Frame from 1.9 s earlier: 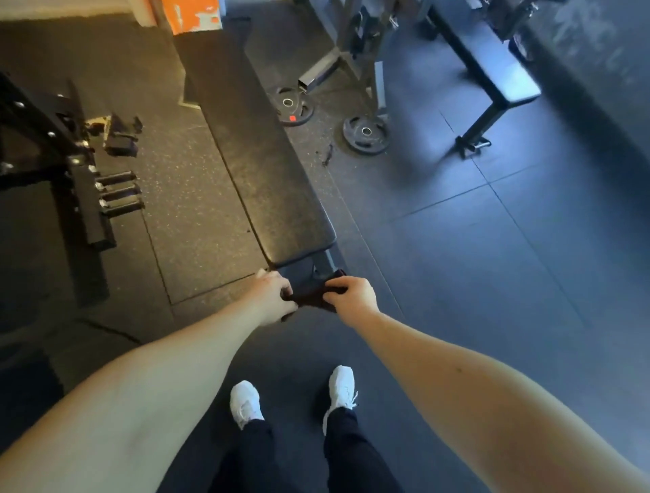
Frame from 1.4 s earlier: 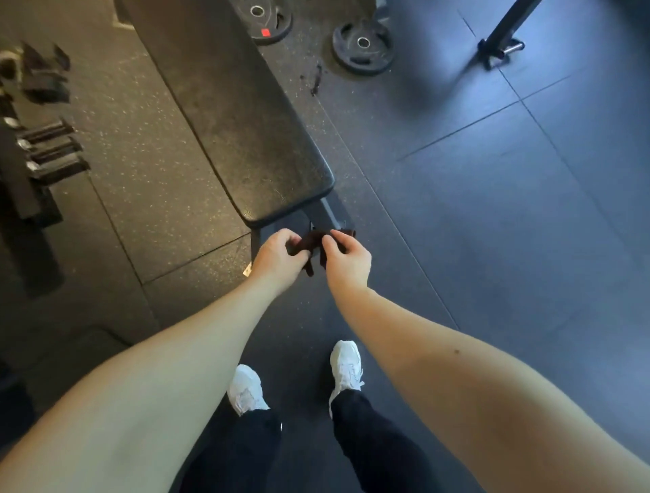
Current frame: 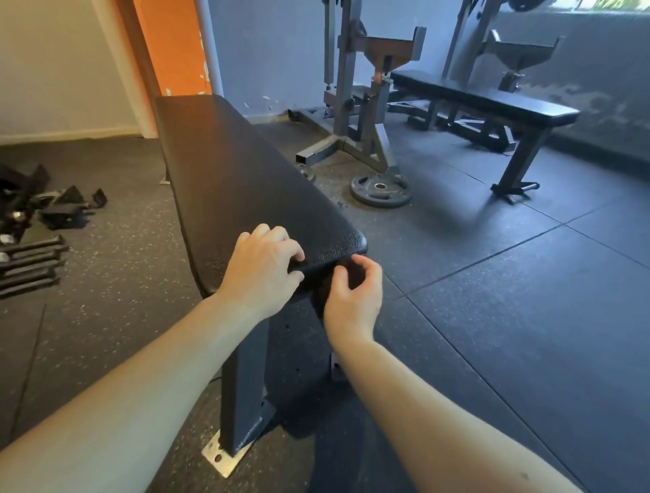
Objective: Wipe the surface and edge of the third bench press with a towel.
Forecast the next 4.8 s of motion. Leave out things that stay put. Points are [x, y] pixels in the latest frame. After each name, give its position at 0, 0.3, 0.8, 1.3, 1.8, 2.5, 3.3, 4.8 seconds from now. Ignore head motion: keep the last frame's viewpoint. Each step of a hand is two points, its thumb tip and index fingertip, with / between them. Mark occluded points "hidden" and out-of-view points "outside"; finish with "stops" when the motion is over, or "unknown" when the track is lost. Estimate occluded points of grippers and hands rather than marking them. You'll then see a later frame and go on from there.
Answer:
dark brown towel: [343, 276] [377, 260] [310, 297] [348, 277] [364, 265] [307, 292] [275, 317] [323, 278]
left hand: [302, 267]/[300, 254] [298, 266]/[295, 254] [265, 286]/[267, 270] [248, 292]/[243, 272] [253, 290]/[246, 274] [247, 289]/[246, 275] [228, 304]/[202, 283] [211, 300]/[194, 302]
right hand: [343, 268]/[354, 256] [370, 253]/[389, 243] [306, 288]/[311, 278] [343, 264]/[349, 258] [357, 258]/[360, 253] [308, 278]/[311, 273] [284, 302]/[289, 295] [301, 280]/[309, 267]

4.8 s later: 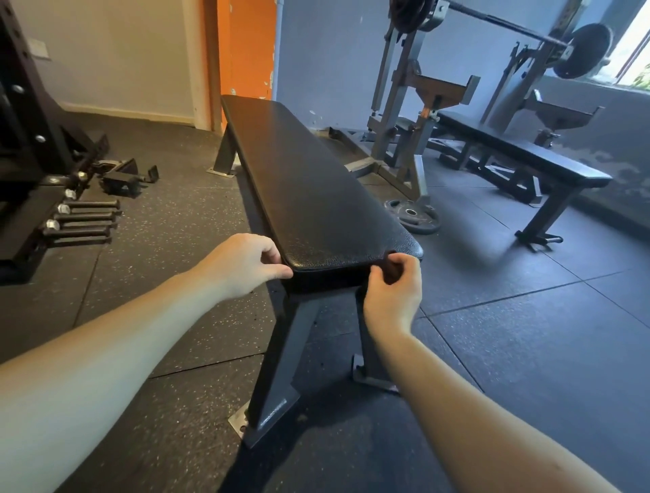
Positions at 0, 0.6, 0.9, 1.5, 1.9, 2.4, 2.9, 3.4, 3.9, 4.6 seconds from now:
dark brown towel: [390, 271] [343, 298] [323, 303] [340, 268] [337, 269] [286, 283] [308, 291] [310, 355] [282, 382] [251, 349]
left hand: [293, 271]/[277, 270] [289, 272]/[278, 274] [280, 268]/[276, 272] [277, 263]/[273, 267] [267, 265]/[264, 269] [264, 267]/[260, 271] [268, 273]/[262, 276] [273, 346]/[268, 340] [275, 377]/[272, 376] [265, 283]/[268, 327]
right hand: [369, 270]/[379, 260] [332, 293]/[340, 284] [326, 291]/[334, 284] [332, 267]/[344, 251] [326, 275]/[328, 256] [294, 292]/[283, 272] [310, 298]/[306, 279] [302, 338]/[316, 317] [280, 353]/[292, 343] [278, 304]/[294, 299]

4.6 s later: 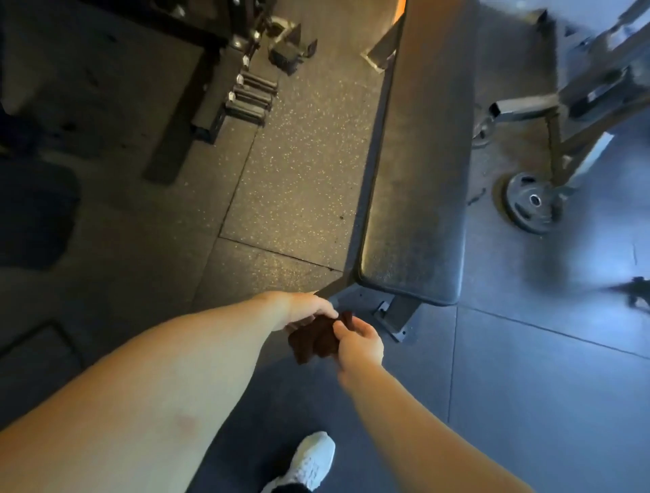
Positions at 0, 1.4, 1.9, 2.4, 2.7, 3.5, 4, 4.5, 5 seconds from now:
dark brown towel: [317, 337] outside outside outside outside outside outside outside outside
left hand: [336, 314]/[328, 327] outside outside outside outside outside outside outside outside
right hand: [336, 327]/[347, 318] outside outside outside outside outside outside outside outside

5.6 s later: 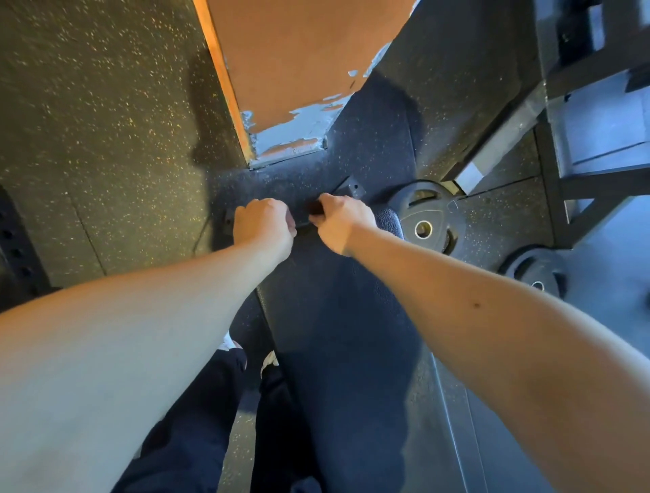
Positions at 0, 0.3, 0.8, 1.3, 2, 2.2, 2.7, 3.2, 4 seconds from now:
dark brown towel: [316, 208] [353, 197] [361, 194] [372, 196] [304, 212] [343, 201] [281, 220] [238, 243] [281, 230]
left hand: [287, 226]/[288, 228] [289, 224]/[289, 227] [291, 222]/[291, 224] [289, 220]/[289, 223] [266, 233]/[266, 233] [255, 242]/[256, 239] [240, 253]/[240, 250] [208, 267]/[215, 265] [191, 263]/[199, 261]
right hand: [316, 215]/[326, 210] [354, 203]/[361, 199] [360, 198]/[367, 198] [370, 202]/[372, 199] [298, 216]/[309, 215] [341, 207]/[348, 202] [275, 227]/[285, 225] [237, 246]/[245, 241] [288, 244]/[281, 225]

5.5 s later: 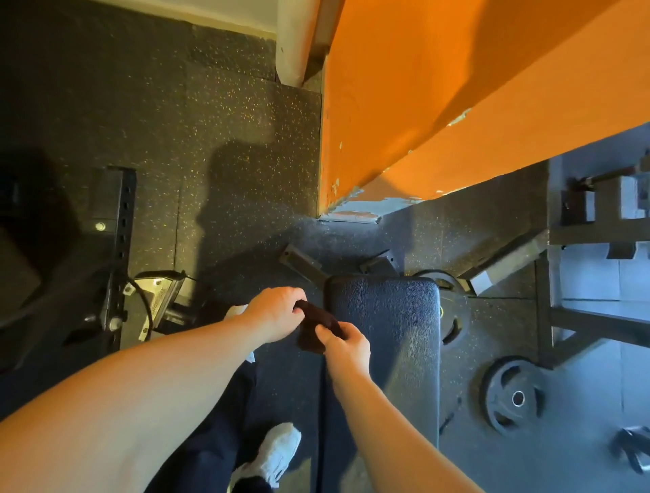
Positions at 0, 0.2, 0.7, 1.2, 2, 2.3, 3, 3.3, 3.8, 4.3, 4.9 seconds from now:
dark brown towel: [316, 324] [322, 334] [327, 439] [299, 376] [325, 279] [327, 280] [333, 282] [324, 291] [326, 286] [324, 301] [322, 313]
left hand: [302, 305]/[306, 305] [311, 319]/[311, 312] [323, 419]/[328, 425] [297, 363]/[302, 374] [324, 279]/[331, 275] [324, 280]/[335, 270] [325, 287]/[334, 274] [322, 289]/[330, 274] [320, 286]/[325, 275] [319, 301]/[324, 295] [314, 309]/[321, 307]
right hand: [319, 329]/[322, 321] [318, 349]/[320, 347] [333, 441]/[341, 418] [304, 384]/[305, 365] [360, 294]/[352, 274] [362, 302]/[355, 281] [363, 317]/[354, 302] [357, 314]/[349, 302] [356, 320]/[347, 314] [354, 321]/[345, 314] [350, 331]/[341, 321]

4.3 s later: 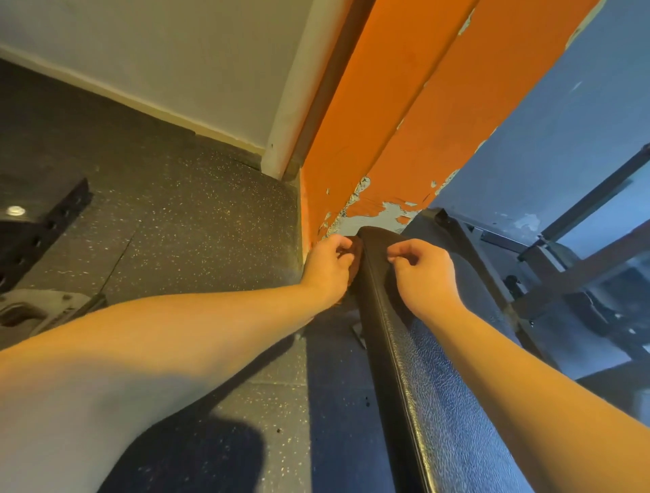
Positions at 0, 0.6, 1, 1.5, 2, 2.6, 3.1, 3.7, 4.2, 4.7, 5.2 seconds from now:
dark brown towel: [353, 259] [353, 270] [355, 297] [364, 324] [365, 340] [370, 344] [378, 365] [378, 392] [385, 404] [374, 364] [376, 355]
left hand: [347, 258]/[352, 250] [342, 267]/[354, 257] [345, 287]/[357, 279] [352, 311]/[367, 307] [367, 322]/[371, 315] [367, 326]/[374, 318] [369, 361]/[381, 352] [373, 384]/[386, 377] [375, 400]/[392, 394] [367, 355]/[379, 346] [371, 372]/[384, 357]
right hand: [404, 256]/[390, 249] [404, 264]/[388, 253] [406, 267]/[389, 254] [414, 274]/[398, 261] [419, 286]/[404, 272] [409, 290]/[393, 277] [421, 296]/[406, 284] [419, 299]/[404, 288] [432, 306]/[420, 298] [426, 305]/[416, 297] [420, 302]/[413, 291]

